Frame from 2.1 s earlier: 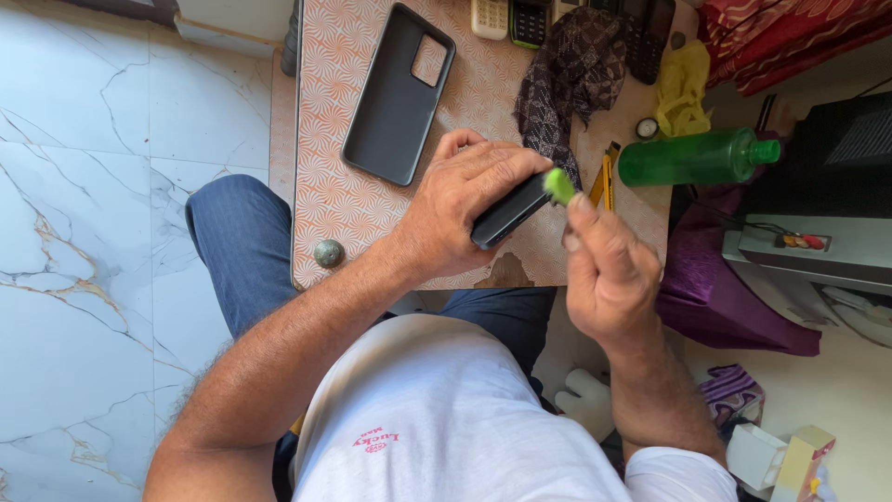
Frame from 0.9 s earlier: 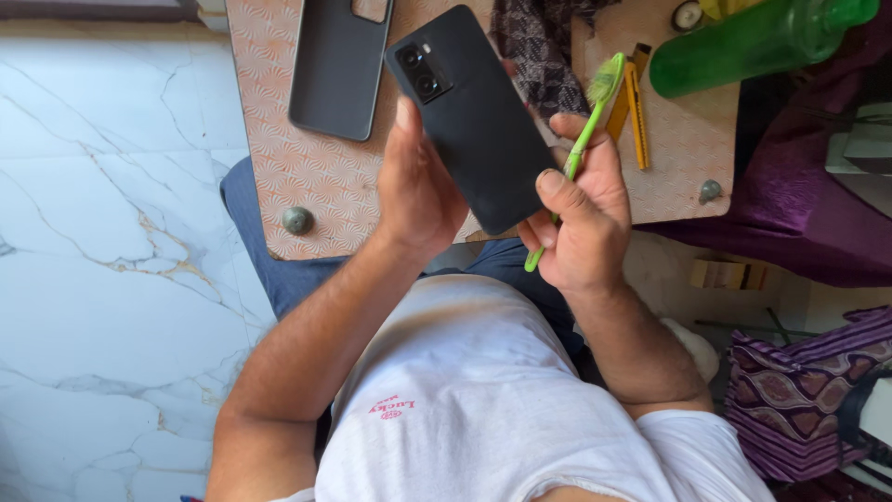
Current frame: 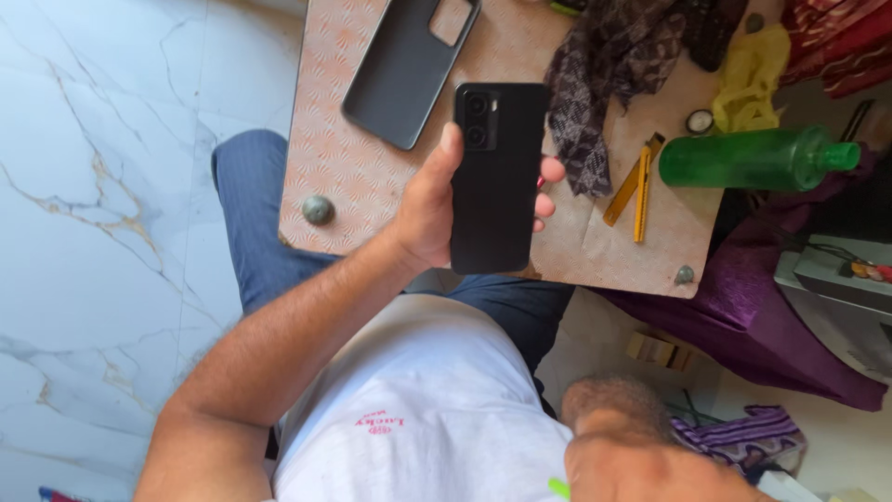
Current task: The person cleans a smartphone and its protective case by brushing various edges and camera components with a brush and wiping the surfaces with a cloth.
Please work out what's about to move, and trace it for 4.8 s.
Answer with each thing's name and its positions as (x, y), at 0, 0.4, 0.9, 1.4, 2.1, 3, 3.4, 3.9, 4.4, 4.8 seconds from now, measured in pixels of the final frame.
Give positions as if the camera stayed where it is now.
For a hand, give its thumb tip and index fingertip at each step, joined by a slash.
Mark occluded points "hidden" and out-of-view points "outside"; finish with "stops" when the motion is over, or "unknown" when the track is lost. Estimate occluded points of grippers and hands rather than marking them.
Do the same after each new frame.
black smartphone: (498, 179) (488, 186) (479, 174) (485, 189) (484, 246) (446, 206) (442, 204) (470, 230) (477, 237) (476, 241)
green toothbrush: (562, 488) (563, 487) (543, 252) (568, 228) (546, 270) (528, 215) (617, 190) (689, 250) (535, 321) (498, 299)
red precision screwdriver: (541, 183) (541, 183) (541, 183) (541, 183) (541, 183) (541, 183) (610, 158) (615, 200) (492, 206) (465, 188)
left hand: (437, 125)/(531, 131) (425, 126)/(530, 138) (455, 137)/(491, 123) (489, 195)/(535, 131) (493, 227)/(526, 200) (446, 199)/(476, 153) (438, 198)/(468, 151) (478, 227)/(508, 180) (485, 233)/(512, 187) (487, 239)/(501, 209)
right hand: (581, 407)/(592, 340) (552, 396)/(576, 333) (474, 261)/(513, 216) (529, 237)/(534, 211) (543, 259)/(546, 238) (532, 222)/(527, 194) (602, 176)/(604, 168) (651, 219)/(606, 207) (501, 245)/(513, 232) (477, 227)/(484, 206)

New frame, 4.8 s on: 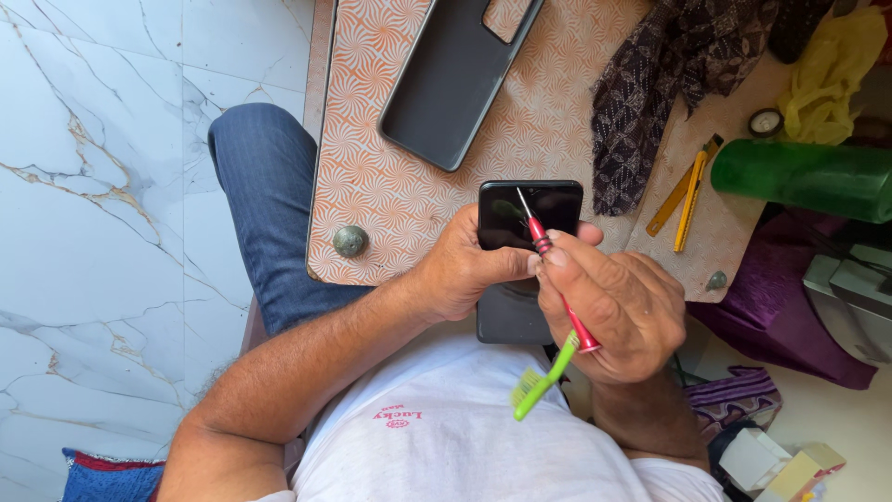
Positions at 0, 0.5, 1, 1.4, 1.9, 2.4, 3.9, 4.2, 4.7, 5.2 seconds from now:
black smartphone: (524, 261) (522, 259) (517, 255) (519, 256) (522, 258) (521, 257) (515, 244) (514, 246) stops
green toothbrush: (557, 365) (581, 356) (565, 356) (564, 356) (579, 360) (600, 362) (754, 170) (714, 187) (622, 200) (586, 183)
red precision screwdriver: (556, 273) (572, 259) (550, 261) (548, 261) (564, 261) (581, 259) (593, 76) stops
left hand: (538, 262)/(557, 226) (534, 263)/(549, 229) (530, 260)/(550, 216) (533, 260)/(545, 233) (534, 265)/(558, 224) (534, 264)/(549, 230) (536, 248)/(552, 194) (531, 252)/(556, 201) (535, 262)/(557, 167) (539, 256)/(551, 169)
right hand: (538, 267)/(555, 254) (554, 257)/(576, 243) (535, 258)/(554, 243) (534, 259)/(551, 243) (544, 259)/(566, 246) (563, 254)/(582, 247) (670, 184)/(696, 156) (663, 209)/(687, 170) (611, 215)/(625, 186) (595, 189)/(596, 169)

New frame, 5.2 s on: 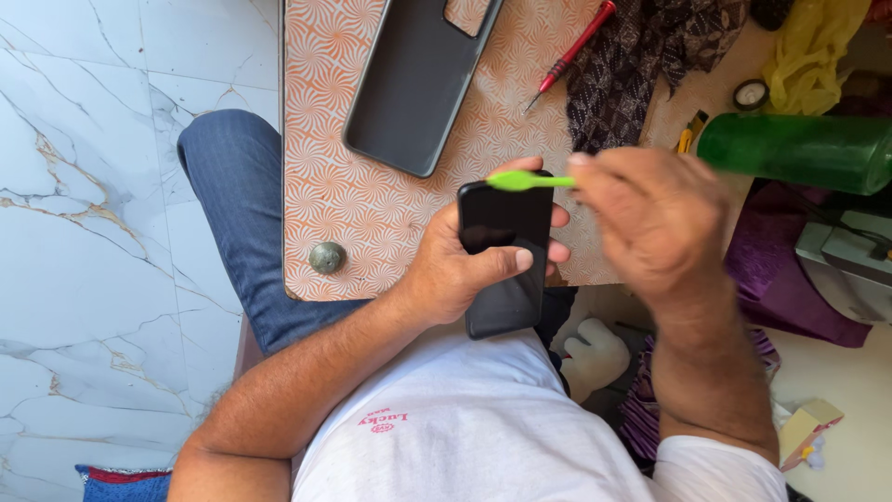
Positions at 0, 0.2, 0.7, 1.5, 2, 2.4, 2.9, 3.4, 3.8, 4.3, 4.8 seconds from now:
green toothbrush: (569, 181) (572, 196) (569, 196) (576, 194) (590, 196) (585, 194) (564, 196) (621, 194) (586, 196) (607, 192) (561, 199)
right hand: (580, 186)/(579, 167) (581, 191)/(580, 173) (594, 182)/(578, 170) (622, 199)/(592, 188) (625, 206)/(598, 189) (635, 197)/(604, 191) (624, 196)/(593, 192) (661, 194)/(637, 193) (631, 204)/(598, 191) (641, 191)/(614, 189) (618, 198)/(590, 199)

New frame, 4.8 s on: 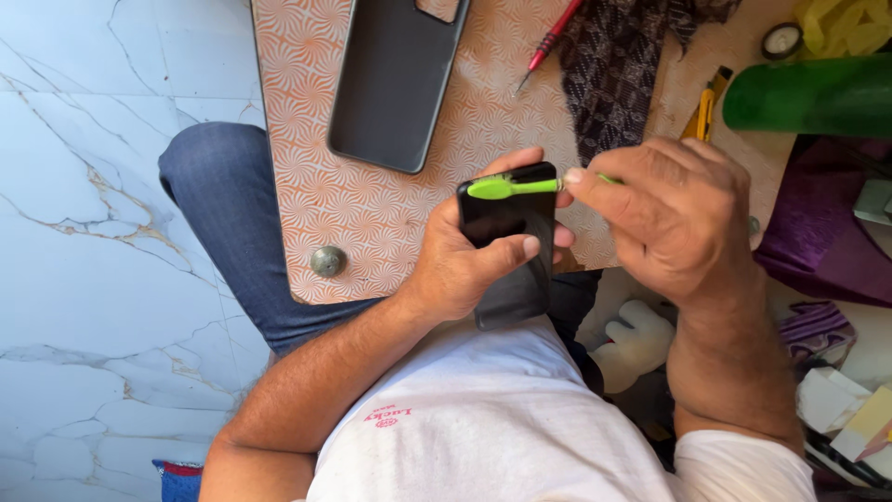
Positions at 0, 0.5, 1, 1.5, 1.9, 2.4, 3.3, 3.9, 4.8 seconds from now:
green toothbrush: (557, 184) (621, 166) (562, 182) (567, 186) (578, 179) (571, 183) (598, 183) (563, 187) (587, 178)
right hand: (620, 176)/(587, 181) (648, 156)/(626, 165) (622, 172)/(592, 177) (617, 179)/(594, 184) (622, 169)/(600, 176) (617, 181)/(589, 183) (620, 183)/(612, 184) (611, 181)/(590, 183) (623, 171)/(607, 178)

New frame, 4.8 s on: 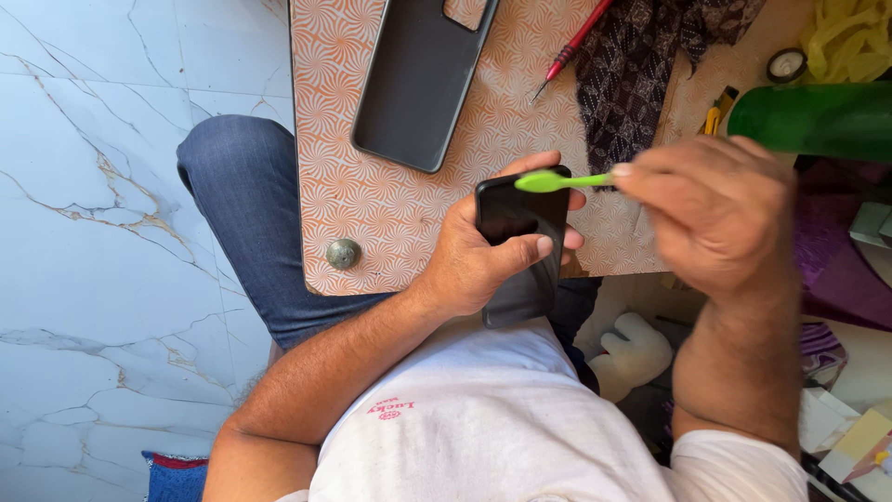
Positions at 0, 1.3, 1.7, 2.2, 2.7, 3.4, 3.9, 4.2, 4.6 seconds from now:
green toothbrush: (606, 179) (645, 176) (672, 177) (645, 178) (587, 186) (624, 175) (602, 185) (620, 180) (559, 193)
right hand: (642, 173)/(626, 179) (661, 174)/(664, 176) (686, 176)/(694, 174) (655, 176)/(652, 178) (631, 184)/(610, 181) (637, 173)/(632, 173) (634, 181)/(618, 184) (644, 169)/(628, 175) (611, 195)/(588, 188)

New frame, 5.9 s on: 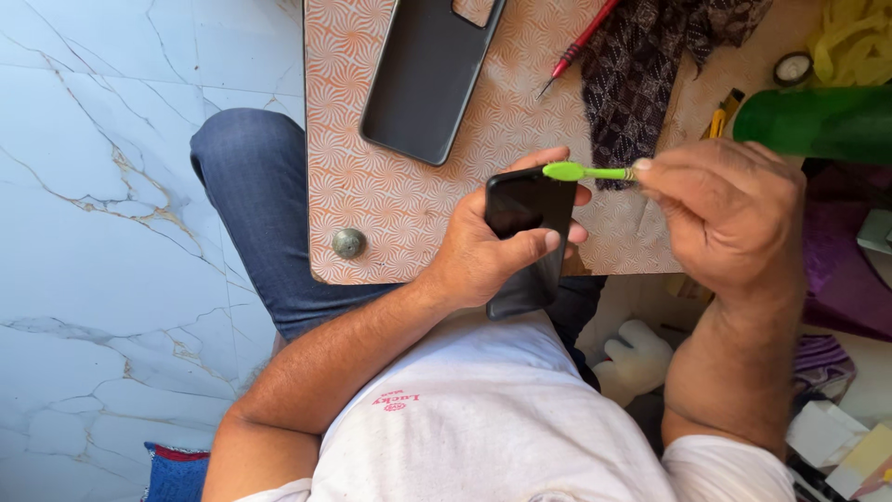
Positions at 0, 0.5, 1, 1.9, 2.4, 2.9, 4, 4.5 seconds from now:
black smartphone: (528, 240) (524, 240) (522, 244) (530, 247) (518, 251) (521, 248) (483, 248) (510, 241)
green toothbrush: (627, 173) (674, 174) (626, 174) (702, 222) (690, 237) (690, 237) (690, 237) hidden
dark patterned cloth: (645, 59) (645, 59) (645, 59) (645, 59) (662, 61) (796, 222) (510, 152) hidden
left hand: (549, 241)/(561, 153) (545, 241)/(555, 151) (545, 243)/(552, 155) (508, 205)/(546, 152) (449, 168)/(555, 171) (443, 163)/(555, 145) (427, 150)/(537, 134) (453, 165)/(554, 162)
right hand: (642, 169)/(629, 168) (680, 169)/(689, 175) (642, 170)/(625, 172) (679, 213)/(710, 201) (776, 23)/(792, 2) (876, 274)/(887, 263) (474, 269)/(503, 175) (607, 165)/(623, 158)

